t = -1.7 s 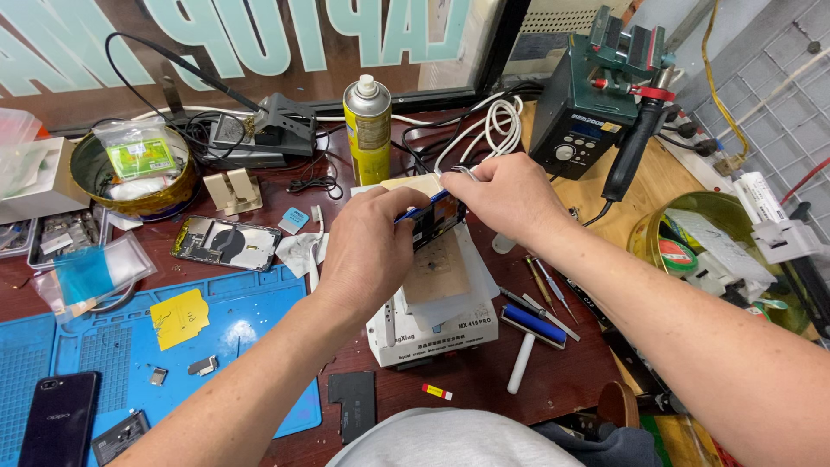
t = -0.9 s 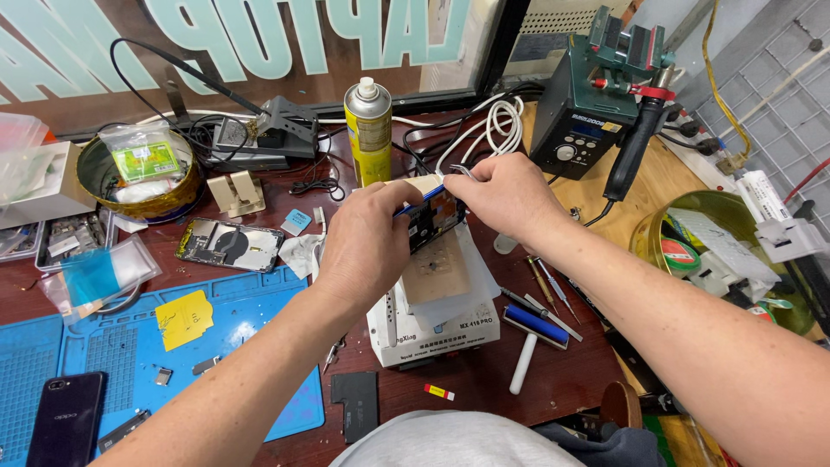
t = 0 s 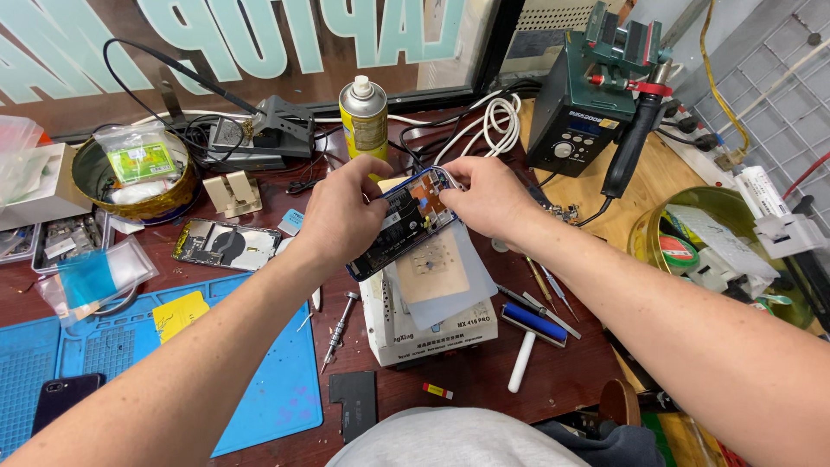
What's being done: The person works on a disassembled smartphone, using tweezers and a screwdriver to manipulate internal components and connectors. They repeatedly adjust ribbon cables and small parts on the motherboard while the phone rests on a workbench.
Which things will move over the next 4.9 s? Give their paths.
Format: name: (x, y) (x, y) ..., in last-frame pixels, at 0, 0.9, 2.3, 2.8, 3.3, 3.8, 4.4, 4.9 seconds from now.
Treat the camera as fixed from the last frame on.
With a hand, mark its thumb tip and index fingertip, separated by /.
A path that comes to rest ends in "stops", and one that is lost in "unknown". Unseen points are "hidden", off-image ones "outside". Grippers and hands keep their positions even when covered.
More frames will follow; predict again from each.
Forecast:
opened blue smartphone: (403, 223) (405, 223) (418, 258) (420, 264) (419, 265) (423, 275) stops
curved metal tweezers: (450, 179) (452, 188) (481, 208) (473, 205) (470, 211) (516, 201) (488, 175) (361, 190)
left hand: (377, 204)/(386, 174) (381, 208)/(408, 181) (396, 241)/(401, 224) (403, 254)/(400, 233) (398, 260)/(397, 240) (387, 206)/(378, 199) (378, 205)/(377, 195) (206, 282)/(213, 289)
right hand: (447, 196)/(438, 179) (444, 206)/(437, 180) (466, 223)/(461, 217) (460, 223)/(454, 215) (457, 226)/(451, 215) (502, 207)/(495, 203) (476, 188)/(466, 181) (351, 213)/(340, 203)

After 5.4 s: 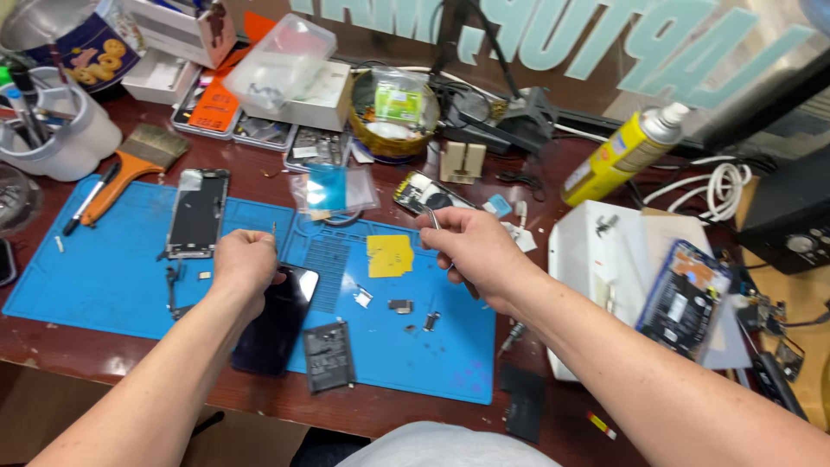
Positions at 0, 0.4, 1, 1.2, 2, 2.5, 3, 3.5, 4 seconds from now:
curved metal tweezers: (436, 223) (375, 235) (355, 230) (350, 222) (364, 219) (312, 200) (368, 184) (506, 171) (727, 265)
left hand: (271, 236)/(275, 246) (239, 210)/(236, 212) (221, 185)/(219, 186) (224, 196)/(222, 199) (229, 184)/(225, 180) (311, 218)/(304, 218) (368, 222)/(363, 229) (518, 207)/(511, 208) (661, 209)/(660, 206)
right hand: (421, 238)/(413, 230) (359, 219)/(357, 227) (336, 217)/(341, 227) (332, 210)/(338, 222) (351, 193)/(353, 198) (307, 187)/(313, 191) (354, 194)/(360, 202) (530, 220)/(526, 198) (715, 279)/(711, 277)

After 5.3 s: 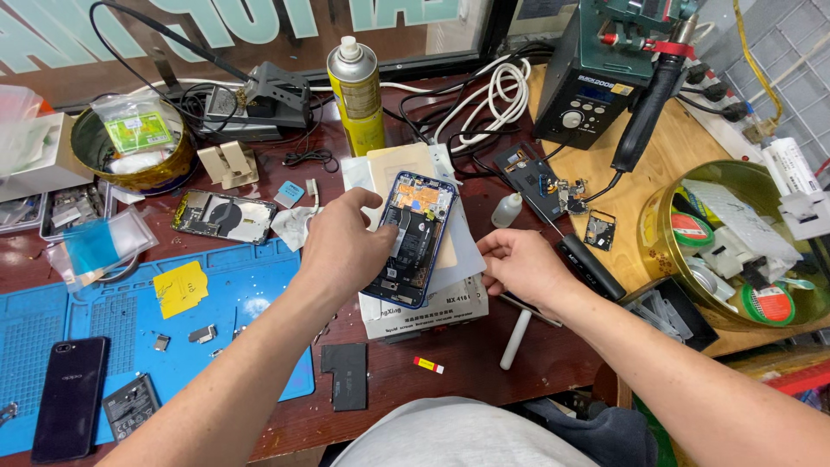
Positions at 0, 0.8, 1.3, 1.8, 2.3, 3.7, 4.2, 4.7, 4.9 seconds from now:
opened blue smartphone: (409, 239) (400, 255) stops
phone motherboard: (569, 195) (569, 195) (553, 192) (568, 180) (420, 159) (388, 207) (386, 208) (398, 170) (402, 174)
left hand: (388, 231)/(371, 204) (410, 199)/(409, 188) (405, 201)/(407, 197) (394, 196)/(396, 194) (375, 182)/(373, 158) (390, 240)/(372, 212) (397, 256)/(374, 212) stops
right hand: (473, 260)/(472, 258) (580, 214)/(582, 215) (568, 211)/(568, 213) (579, 196)/(581, 196) (476, 166)/(474, 162) (445, 196)/(442, 190) (443, 198)/(439, 187) (459, 173)/(457, 163) (462, 176)/(460, 168)

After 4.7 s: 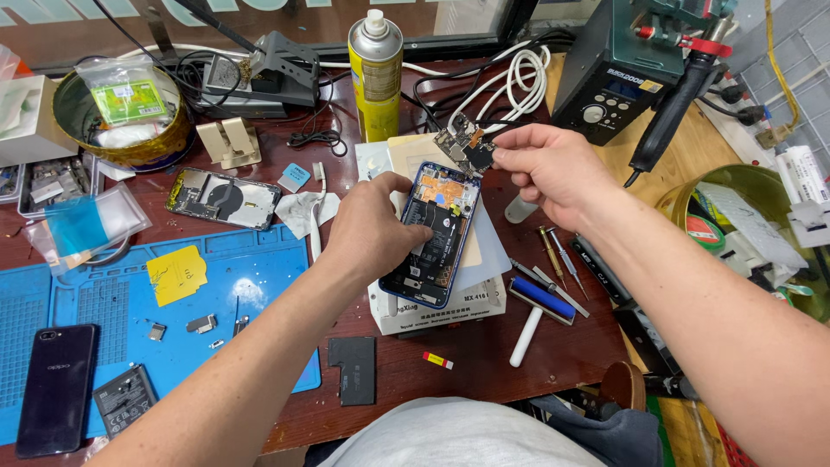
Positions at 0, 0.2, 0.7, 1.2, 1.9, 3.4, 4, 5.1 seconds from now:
phone motherboard: (464, 144) (467, 148) (457, 162) (425, 147) (434, 150) (443, 153) (450, 165) (452, 172)
left hand: (426, 239)/(405, 190) (429, 236)/(404, 188) (434, 166)/(428, 150) (413, 150)/(408, 152) (421, 154)/(415, 153) (423, 157)/(420, 154) (424, 170)/(432, 145) (427, 180)/(436, 154)
right hand: (497, 157)/(495, 147) (500, 161)/(498, 152) (481, 170)/(475, 159) (538, 213)/(542, 208) (491, 236)/(499, 231) (511, 216)/(505, 201) (504, 224)/(495, 207) (502, 223)/(492, 207)

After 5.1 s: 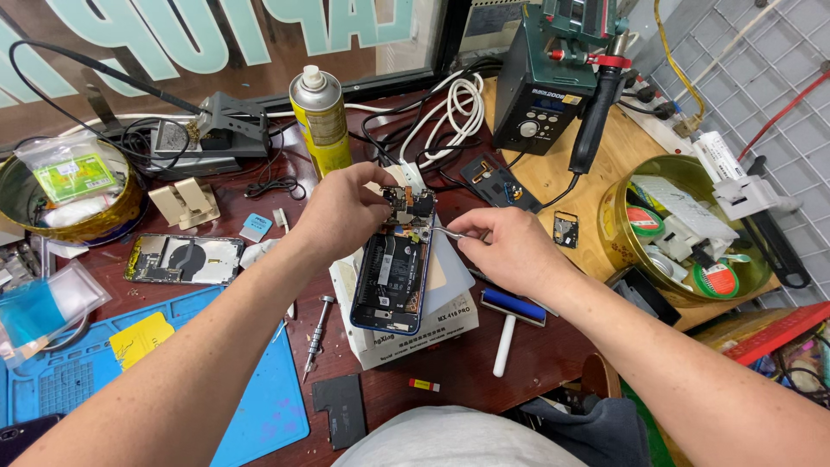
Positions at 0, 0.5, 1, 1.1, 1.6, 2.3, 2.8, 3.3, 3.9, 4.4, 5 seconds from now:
curved metal tweezers: (456, 235) (466, 199) (445, 191) (444, 191) (443, 187) stops
left hand: (386, 215)/(391, 189) (385, 214)/(392, 192) (386, 219)/(395, 191) (386, 219)/(393, 192) (387, 215)/(391, 187) (384, 209)/(387, 186) (400, 266)/(363, 253) (399, 274)/(361, 218) (397, 282)/(370, 217) (396, 288)/(368, 218) (393, 291)/(368, 223)
right hand: (461, 244)/(450, 230) (450, 216)/(446, 201) (428, 210)/(428, 206) (427, 207)/(428, 205) (427, 204)/(427, 202) (428, 210)/(431, 210) (431, 209)/(434, 206) (429, 207)/(434, 209) (430, 208)/(431, 207) (429, 210)/(426, 206) (425, 210)/(423, 207)

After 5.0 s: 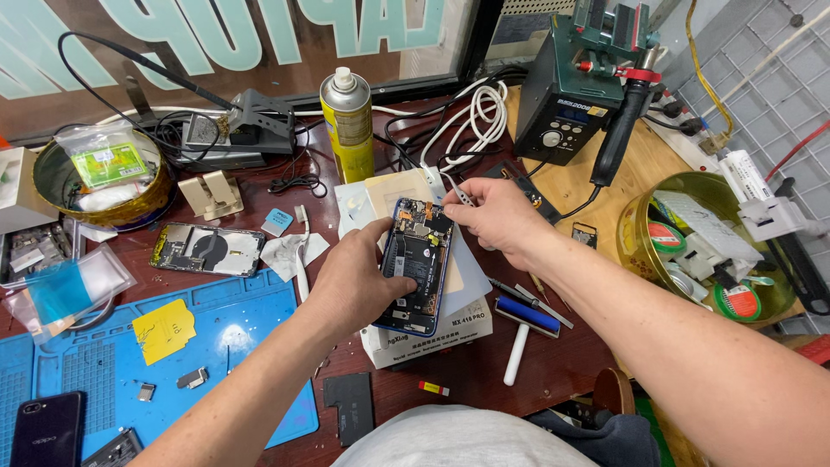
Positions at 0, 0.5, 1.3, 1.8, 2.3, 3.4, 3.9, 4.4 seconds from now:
curved metal tweezers: (459, 192) (460, 197) (458, 199) (460, 200) (456, 199) (460, 220) (450, 207) (441, 205)
left hand: (411, 291)/(390, 223) (413, 294)/(389, 226) (409, 233)/(407, 197) (412, 240)/(410, 204) (420, 233)/(398, 188) (410, 249)/(401, 192) (417, 251)/(407, 187) (418, 252)/(409, 189)

